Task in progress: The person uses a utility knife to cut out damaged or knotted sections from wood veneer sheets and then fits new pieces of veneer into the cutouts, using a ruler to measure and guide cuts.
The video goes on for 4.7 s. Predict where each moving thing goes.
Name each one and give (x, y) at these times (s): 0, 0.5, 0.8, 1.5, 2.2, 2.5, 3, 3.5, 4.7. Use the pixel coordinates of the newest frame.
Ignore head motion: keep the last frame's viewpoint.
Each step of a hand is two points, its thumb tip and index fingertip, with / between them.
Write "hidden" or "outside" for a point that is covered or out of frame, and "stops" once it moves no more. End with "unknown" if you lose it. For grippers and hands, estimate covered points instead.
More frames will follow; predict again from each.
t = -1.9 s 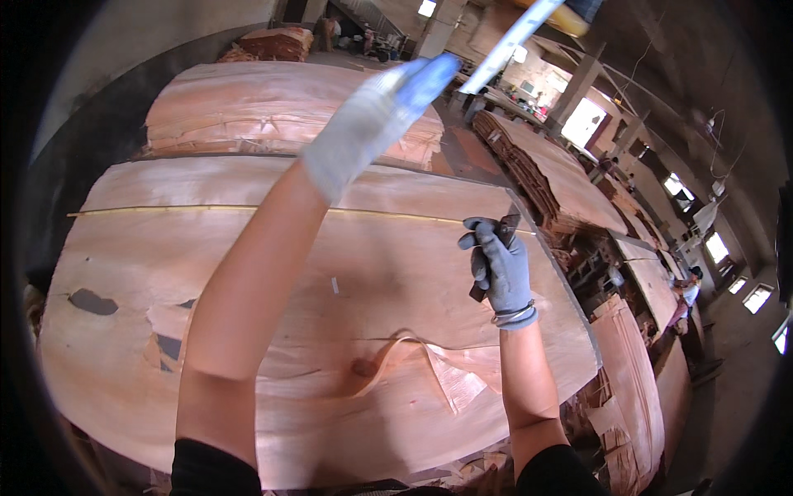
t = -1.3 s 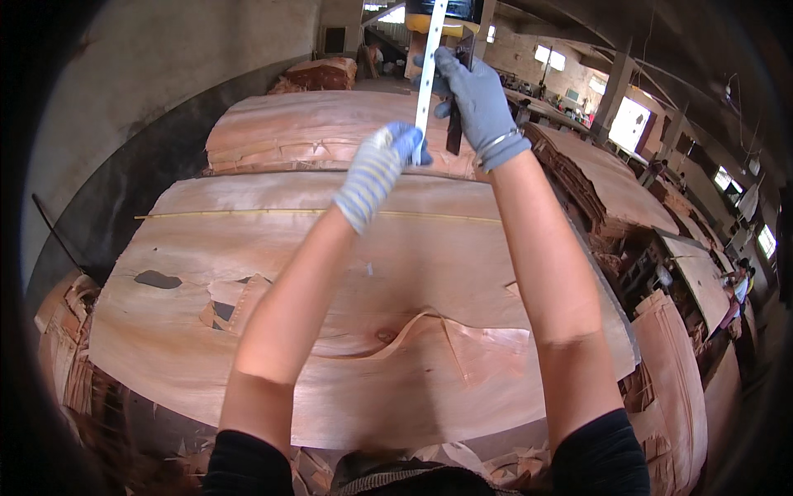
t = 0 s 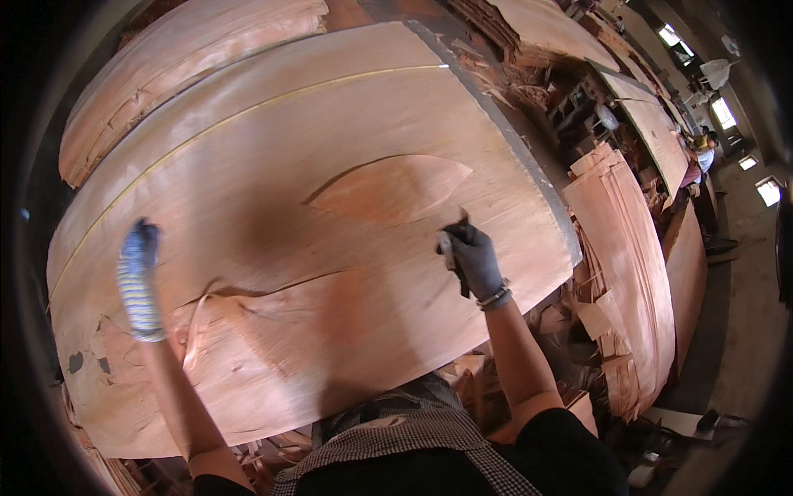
black utility knife: (462, 254) (510, 176) (504, 181) (500, 181) (521, 185) (483, 203) (347, 205) (353, 220) (525, 257)
white perforated tape strip: (444, 246) (500, 181) (497, 176) (479, 171) (501, 193) (464, 205) (329, 209) (337, 213) (329, 209)
left hand: (167, 239)/(164, 221) (462, 180)/(461, 174) (487, 183)/(489, 187) (458, 186)/(465, 180) (478, 191)/(479, 187) (396, 219)/(393, 205) (327, 225)/(323, 211) (338, 229)/(336, 214) (364, 268)/(354, 250)
right hand: (452, 235)/(449, 239) (500, 173)/(498, 180) (501, 176)/(502, 178) (489, 178)/(489, 183) (517, 187)/(514, 190) (471, 210)/(473, 215) (339, 209)/(341, 215) (350, 215)/(353, 217) (510, 258)/(515, 263)

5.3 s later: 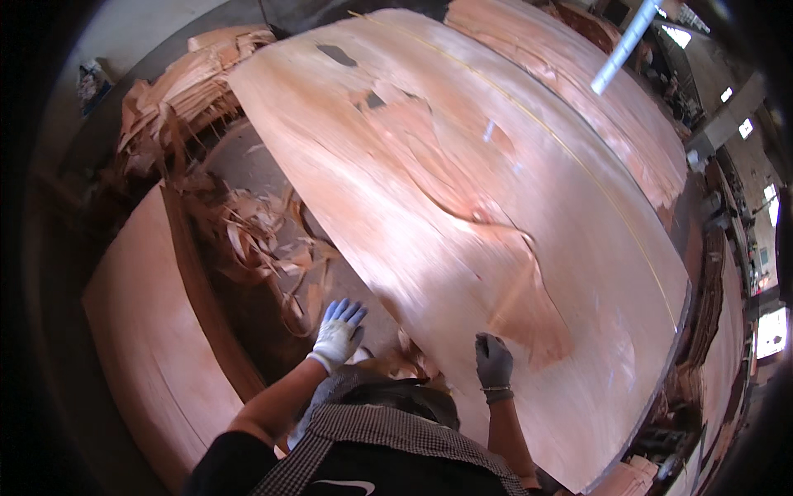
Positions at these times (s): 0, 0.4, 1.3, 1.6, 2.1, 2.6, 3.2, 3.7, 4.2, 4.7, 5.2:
black utility knife: (483, 347) (425, 227) (356, 147) (322, 178) (381, 102) (375, 66) (423, 64) (364, 45) (349, 51) (376, 54) (358, 43)
long knotted veneer strip: (486, 223) (468, 223) (393, 149) (347, 175) (336, 96) (355, 82) (396, 78) (390, 63) (385, 58) (379, 62) (373, 65)
left hand: (360, 331)/(364, 310) (288, 296)/(290, 280) (324, 138)/(338, 140) (333, 85)/(340, 88) (303, 8)/(309, 9) (312, 43)/(313, 42) (339, 47)/(347, 40) (347, 39)/(352, 35) (348, 37)/(352, 31) (351, 43)/(354, 43) (351, 45)/(353, 44)
right hand: (480, 342)/(483, 336) (421, 226)/(432, 211) (358, 150)/(359, 135) (325, 173)/(332, 167) (370, 103)/(384, 105) (377, 62)/(380, 66) (423, 62)/(427, 65) (361, 44)/(363, 48) (349, 47)/(352, 51) (375, 53)/(379, 53) (357, 42)/(363, 44)

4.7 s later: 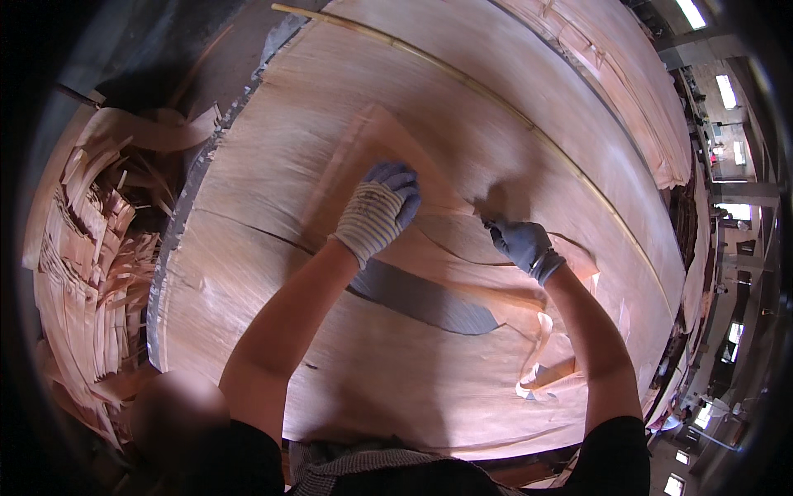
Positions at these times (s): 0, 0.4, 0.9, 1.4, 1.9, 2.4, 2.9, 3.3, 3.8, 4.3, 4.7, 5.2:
black utility knife: (492, 227) (397, 152) (491, 225) (446, 240) (439, 179) (571, 296) (488, 377) (481, 408) (210, 436) (463, 470) (493, 454) outside
long knotted veneer strip: (527, 283) (505, 277) (546, 268) (534, 261) (534, 261) (413, 375) (336, 342) (358, 407) (365, 365) (291, 437) (370, 367) (444, 434)
small leaf-shaped veneer patch: hidden hidden (430, 186) (430, 186) (405, 175) (416, 177) stops
left hand: (414, 199)/(414, 188) (415, 203)/(414, 192) (410, 200)/(411, 189) (396, 200)/(404, 171) (393, 232)/(389, 202) (161, 363)/(169, 352) (256, 429)/(263, 425) (299, 488)/(306, 473) (195, 444)/(205, 436) (137, 478)/(150, 473) (223, 313)/(234, 282) (244, 333)/(259, 297)
right hand: (489, 224)/(491, 215) (404, 159)/(412, 150) (477, 233)/(486, 216) (443, 239)/(449, 241) (436, 185)/(443, 187) (584, 275)/(577, 261) (484, 379)/(483, 367) (491, 399)/(492, 378) (213, 438)/(207, 427) (451, 467)/(454, 459) (489, 456)/(492, 447) outside

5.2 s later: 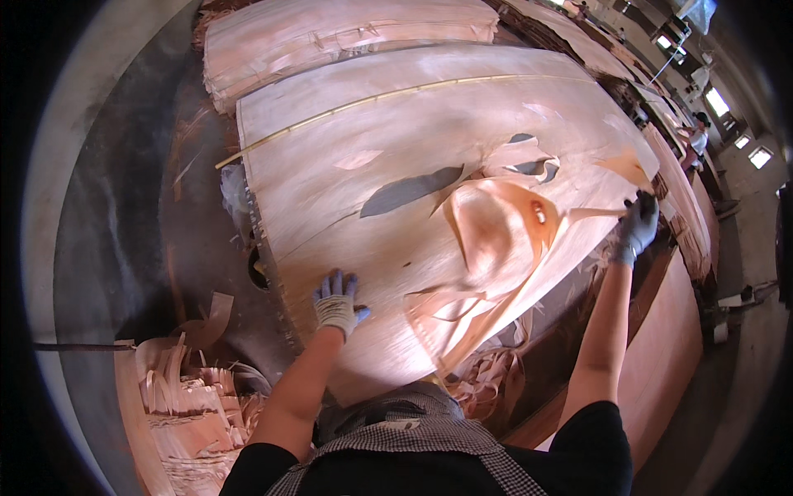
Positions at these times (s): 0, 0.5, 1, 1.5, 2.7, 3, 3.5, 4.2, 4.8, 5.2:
black utility knife: (639, 205) (556, 355) (460, 450) (351, 381) (231, 283) (244, 280) (243, 293) (243, 315) (295, 306) (367, 205)
long knotted veneer strip: (514, 236) (534, 371) hidden hidden hidden hidden hidden hidden hidden hidden
white perforated tape strip: hidden hidden hidden hidden (222, 222) (237, 225) (270, 247) (245, 276) (266, 273) (343, 227)
left hand: (365, 312)/(352, 276) (355, 291)/(351, 276) (301, 303)/(302, 285) (232, 244)/(231, 243) (226, 254)/(230, 257) (239, 271)/(250, 274) (264, 281)/(278, 279) (246, 294)/(256, 287) (259, 288)/(261, 284) (318, 185)/(325, 178)
right hand: (639, 203)/(642, 194) (454, 463)/(467, 462) (454, 447)/(457, 447) (345, 378)/(346, 377) (228, 281)/(234, 280) (239, 276)/(241, 278) (293, 289)/(302, 295) (256, 292)/(257, 294) (336, 282)/(335, 281) (359, 201)/(360, 208)

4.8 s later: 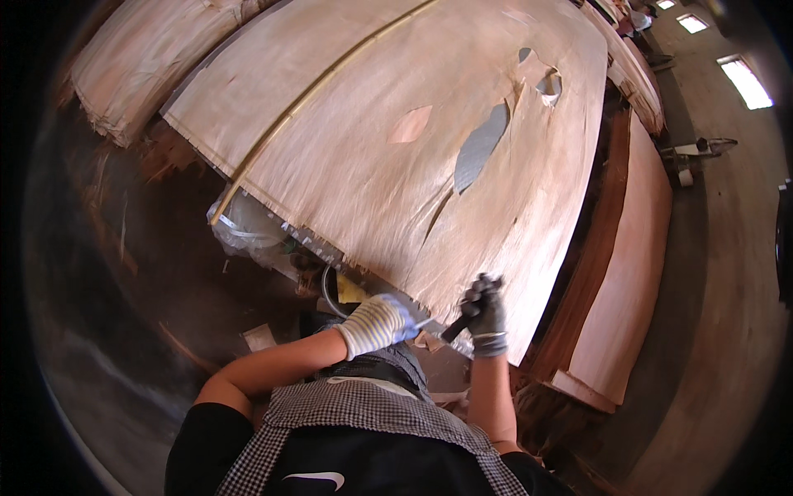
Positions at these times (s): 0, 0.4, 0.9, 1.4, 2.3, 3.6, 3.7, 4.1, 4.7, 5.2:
black utility knife: (460, 324) (453, 179) (408, 160) (439, 125) (455, 227) (484, 366) (479, 375) (479, 392) (479, 456) (438, 461)
white perforated tape strip: (431, 320) (471, 223) (436, 193) (450, 158) (451, 241) (430, 265) (430, 265) (430, 265) hidden hidden
left hand: (413, 334)/(405, 328) (384, 178)/(384, 164) (391, 169)/(392, 151) (420, 135)/(428, 117) (421, 236)/(434, 212) (410, 254)/(416, 238) (411, 256)/(416, 240) (396, 242)/(398, 231) (508, 291)/(526, 279) (547, 375)/(544, 377)
right hand: (489, 279)/(484, 278) (443, 178)/(441, 184) (408, 159)/(411, 159) (432, 123)/(437, 129) (445, 226)/(447, 231) (482, 361)/(480, 364) (475, 373)/(475, 374) (478, 392)/(480, 390) (479, 457)/(475, 455) (443, 463)/(436, 458)

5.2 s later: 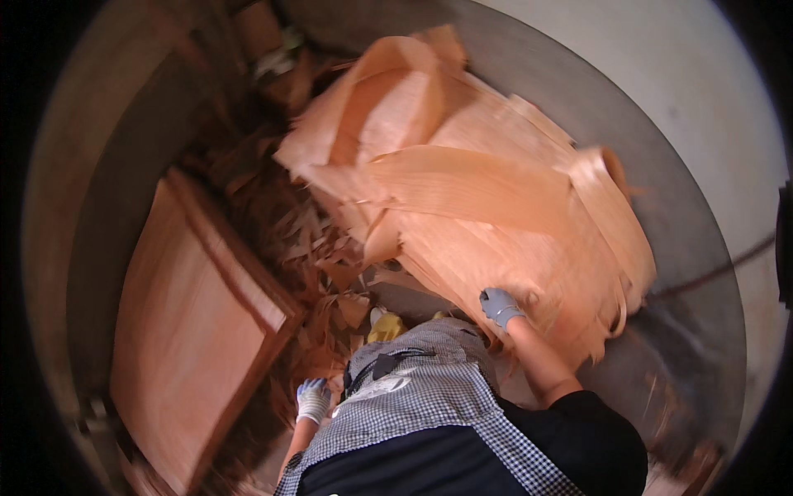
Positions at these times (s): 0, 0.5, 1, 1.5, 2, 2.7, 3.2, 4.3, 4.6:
black utility knife: (484, 298) (528, 356) (561, 298) (524, 359) (550, 362) (633, 282) (530, 324) (589, 273) (524, 328)
veneer sheet with round knot: (471, 263) (471, 263) (504, 258) (509, 194) (513, 205) (559, 194) stops
veneer sheet with rough cracked grain: hidden hidden hidden (508, 286) (514, 291) (589, 242) (551, 214) (559, 260) (551, 251)
left hand: (327, 391)/(325, 382) (352, 292)/(355, 283) (427, 339)/(440, 318) (478, 237)/(498, 206) (466, 227)/(493, 206) (494, 285)/(517, 268) (508, 204)/(515, 190) (489, 251)/(518, 221) (494, 242)/(516, 212)
right hand: (481, 296)/(484, 301) (524, 349)/(523, 350) (563, 270)/(560, 275) (542, 337)/(538, 339) (561, 345)/(557, 350) (648, 263)/(640, 266) (551, 308)/(546, 310) (591, 261)/(587, 262) (546, 315)/(539, 313)

